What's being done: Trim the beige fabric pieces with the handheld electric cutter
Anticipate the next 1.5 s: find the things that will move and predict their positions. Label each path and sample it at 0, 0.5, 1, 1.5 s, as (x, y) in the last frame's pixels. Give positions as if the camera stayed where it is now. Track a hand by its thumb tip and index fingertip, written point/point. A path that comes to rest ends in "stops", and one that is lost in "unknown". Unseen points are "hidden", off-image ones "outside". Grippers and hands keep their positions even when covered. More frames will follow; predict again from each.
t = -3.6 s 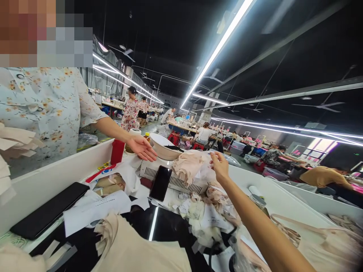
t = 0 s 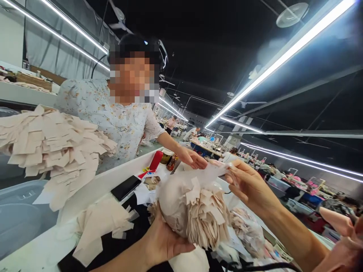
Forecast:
wrapped bundle of beige fabric pieces: (194, 206) (175, 197) (172, 192) (175, 181)
left hand: (165, 198)/(196, 216) (163, 190)/(176, 191) (166, 188)/(175, 189) (168, 181)/(176, 185)
right hand: (230, 167)/(231, 170) (206, 190)/(206, 196) (193, 175)/(191, 179) (191, 162)/(187, 154)

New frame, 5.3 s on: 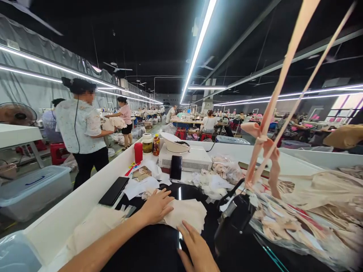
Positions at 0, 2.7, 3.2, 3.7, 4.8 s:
single beige fabric panel: hidden outside outside outside (155, 260)
left hand: (171, 209)/(175, 200) (165, 261)/(168, 246) outside (145, 256)/(150, 248) outside

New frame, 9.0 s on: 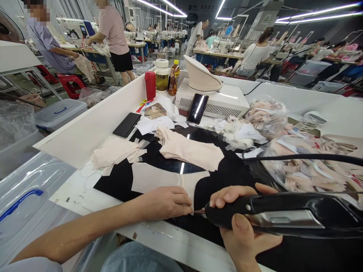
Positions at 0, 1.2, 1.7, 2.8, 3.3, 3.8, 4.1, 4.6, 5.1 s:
single beige fabric panel: (167, 181) (167, 181) (163, 188) (157, 190) stops
black handheld electric cutter: (278, 215) (274, 216) (324, 207) (301, 196) (298, 195) (298, 201) (307, 200) (301, 202) (299, 203)
left hand: (189, 212)/(194, 214) (190, 213)/(193, 215) (185, 230)/(187, 227) (204, 209)/(206, 201) (204, 208)/(207, 201) (205, 208)/(208, 202) (201, 208)/(206, 203) (197, 204)/(204, 206) (191, 203)/(198, 207)
right hand: (232, 206)/(257, 185) (229, 205)/(254, 186) (269, 191)/(302, 179) (254, 185)/(283, 175) (254, 183)/(282, 175) (254, 189)/(281, 180) (259, 188)/(289, 179) (253, 188)/(283, 180) (252, 190)/(282, 180)

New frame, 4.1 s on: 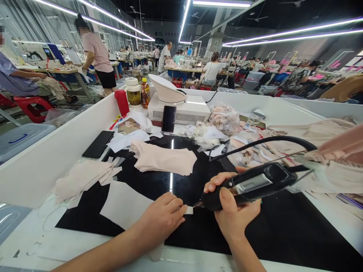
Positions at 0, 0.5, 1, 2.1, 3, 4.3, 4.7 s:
single beige fabric panel: (137, 209) (137, 208) (137, 208) (137, 209) (137, 208) (144, 208) (146, 205)
black handheld electric cutter: (248, 186) (245, 189) (245, 190) (230, 184) (235, 193) hidden (245, 207)
left hand: (184, 217)/(188, 210) (179, 214)/(186, 213) (173, 214)/(181, 217) (177, 215)/(183, 217) (177, 216)/(184, 217) (167, 212)/(172, 211) (167, 212)/(174, 209)
right hand: (217, 184)/(236, 171) (214, 186)/(232, 173) (213, 187)/(232, 174) (204, 183)/(220, 169) (208, 193)/(223, 176) unknown

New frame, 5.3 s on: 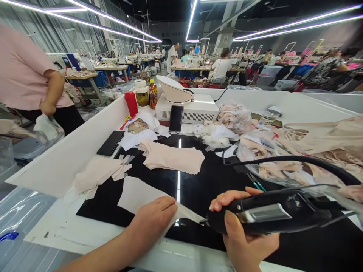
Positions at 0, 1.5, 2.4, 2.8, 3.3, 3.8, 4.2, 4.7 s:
single beige fabric panel: (152, 199) (153, 205) (154, 205) stops
black handheld electric cutter: (267, 214) (266, 218) (267, 220) (270, 223) (268, 227) (266, 227) (245, 204) (241, 204)
left hand: (168, 209)/(178, 209) (193, 244)/(190, 219) (189, 244)/(188, 223) (188, 249)/(189, 224) (191, 260)/(194, 225) (192, 262)/(194, 228) (194, 262)/(194, 228) (195, 261)/(194, 228)
right hand: (223, 204)/(244, 191) (220, 209)/(244, 194) (224, 210)/(247, 194) (228, 215)/(251, 196) (229, 216)/(254, 198) (232, 218)/(255, 198) (212, 198)/(232, 181) (211, 203)/(228, 182)

